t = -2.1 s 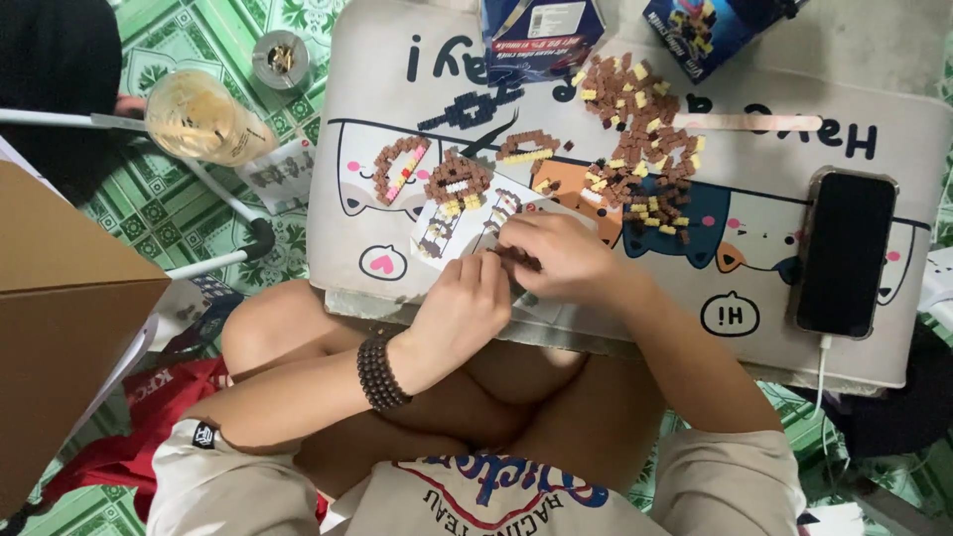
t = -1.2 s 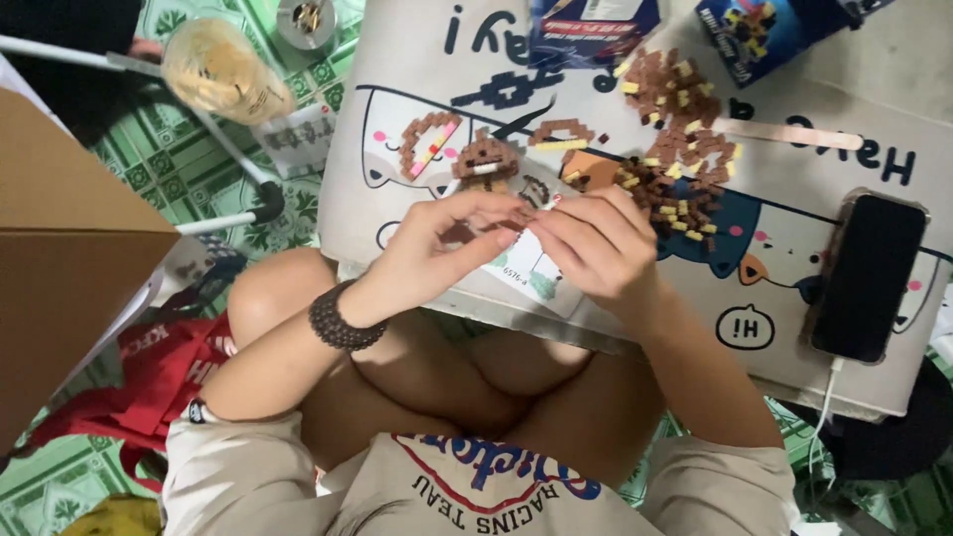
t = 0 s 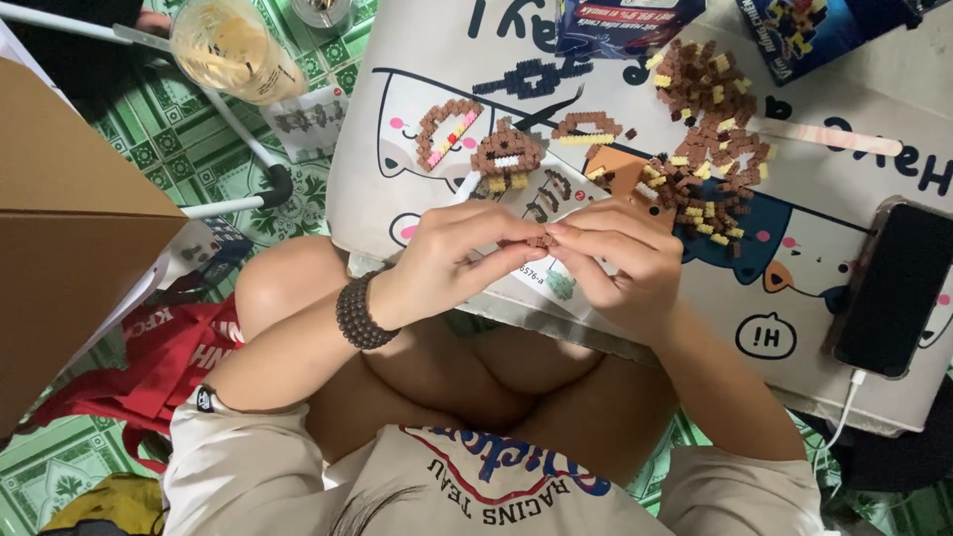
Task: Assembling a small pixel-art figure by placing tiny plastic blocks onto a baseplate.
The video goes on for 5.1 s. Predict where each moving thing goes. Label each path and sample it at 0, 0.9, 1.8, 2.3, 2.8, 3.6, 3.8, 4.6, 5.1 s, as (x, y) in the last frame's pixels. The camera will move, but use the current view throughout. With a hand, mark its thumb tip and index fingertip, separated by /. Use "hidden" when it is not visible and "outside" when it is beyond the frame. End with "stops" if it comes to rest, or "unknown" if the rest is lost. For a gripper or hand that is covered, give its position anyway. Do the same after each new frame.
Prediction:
small brown block strip assembly: (542, 240) (537, 229) (532, 226) (532, 225) (533, 224) stops
left hand: (540, 248)/(555, 233) (532, 238)/(532, 232) (531, 238)/(540, 232) (528, 236)/(536, 228) (530, 233)/(542, 228) (533, 226)/(535, 229) (538, 228)/(534, 228) (526, 215)/(541, 232) (526, 216)/(546, 229)
right hand: (550, 234)/(547, 229) (542, 234)/(537, 226) (548, 234)/(538, 224) (548, 233)/(539, 222) (549, 233)/(539, 222) (545, 225)/(545, 219) (548, 226)/(544, 218) (548, 220)/(540, 212) (555, 213)/(541, 219)

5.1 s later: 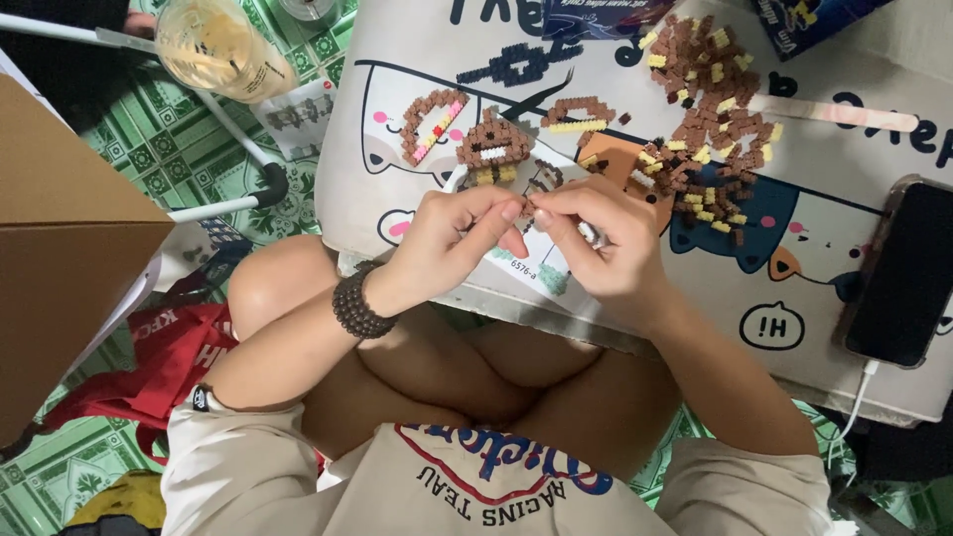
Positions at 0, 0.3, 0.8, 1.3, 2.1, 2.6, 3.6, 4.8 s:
small brown block strip assembly: (527, 210) (529, 210) (528, 219) (532, 220) (552, 225) (552, 226) (548, 226) (527, 230)
left hand: (514, 205)/(536, 218) (513, 209)/(530, 228) (495, 231)/(510, 212) (502, 243)/(522, 225) (517, 247)/(529, 223) (519, 240)/(536, 203) (498, 221)/(502, 226) (513, 213)/(516, 210)
right hand: (543, 201)/(529, 208) (542, 207)/(529, 205) (542, 208)/(534, 214) (548, 213)/(537, 221) (601, 135)/(593, 140) (596, 137)/(599, 141) (549, 230)/(542, 218) (534, 216)/(532, 214)

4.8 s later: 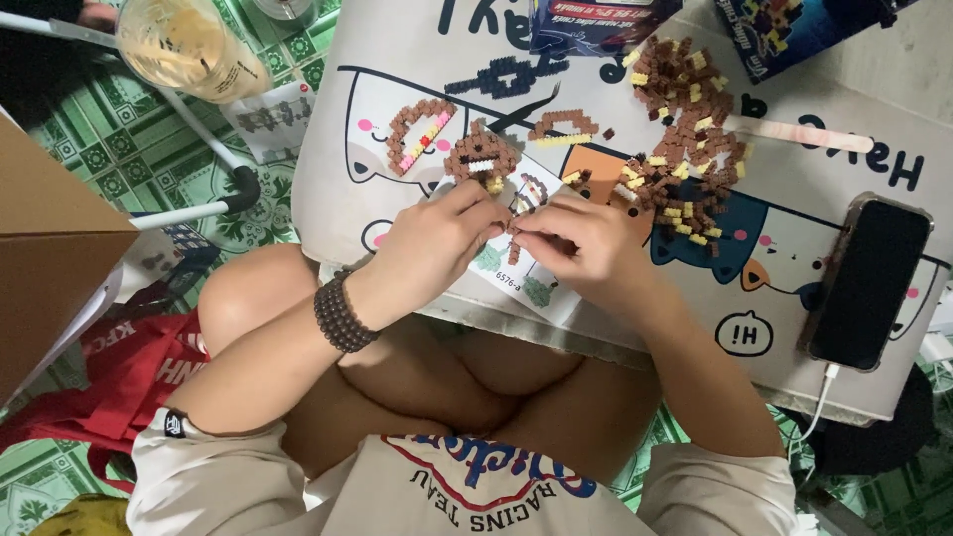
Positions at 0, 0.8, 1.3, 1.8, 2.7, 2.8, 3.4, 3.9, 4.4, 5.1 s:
small brown block strip assembly: (514, 244) (513, 244) (514, 244) (513, 244) (513, 244) (513, 244) (514, 244) (513, 246) (515, 241) (550, 260)
left hand: (499, 227)/(502, 224) (503, 228)/(499, 226) (503, 228)/(501, 226) (503, 226)/(499, 223) (500, 229)/(504, 224) (498, 230)/(503, 222) (500, 231)/(506, 221) (499, 238)/(506, 237) (497, 250)/(511, 248) (518, 265)/(537, 249)
right hand: (521, 231)/(519, 229) (522, 235)/(522, 232) (522, 235)/(522, 230) (521, 234)/(520, 229) (520, 234)/(514, 230) (522, 234)/(514, 230) (522, 234)/(514, 232) (523, 235)/(514, 230) (560, 192)/(548, 190) (684, 161)/(668, 165)

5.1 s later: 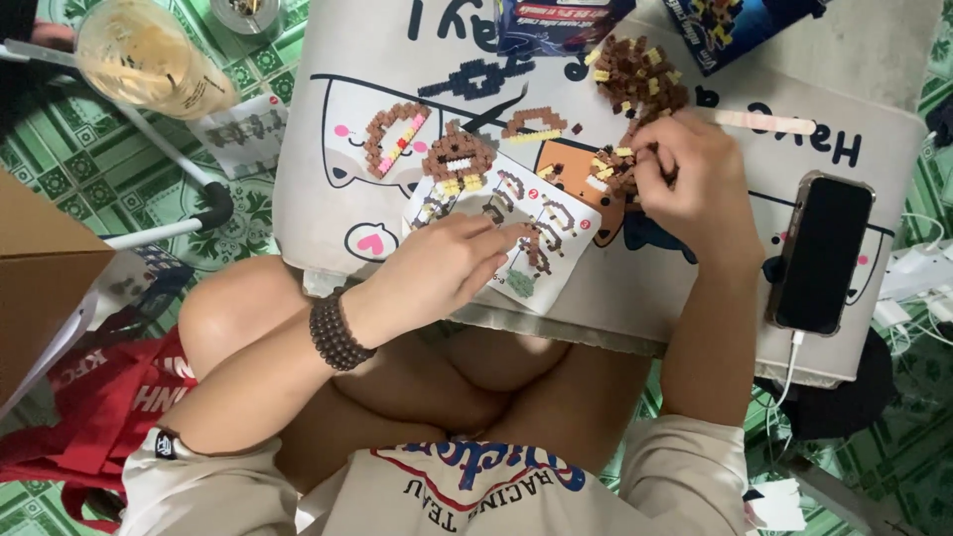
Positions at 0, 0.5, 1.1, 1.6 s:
left hand: (504, 256)/(521, 240) (510, 257)/(521, 240) (526, 282)/(538, 250) (523, 280)/(542, 258)
right hand: (652, 148)/(637, 153) (615, 188)/(623, 177) (632, 152)/(620, 149) (630, 140)/(627, 135)

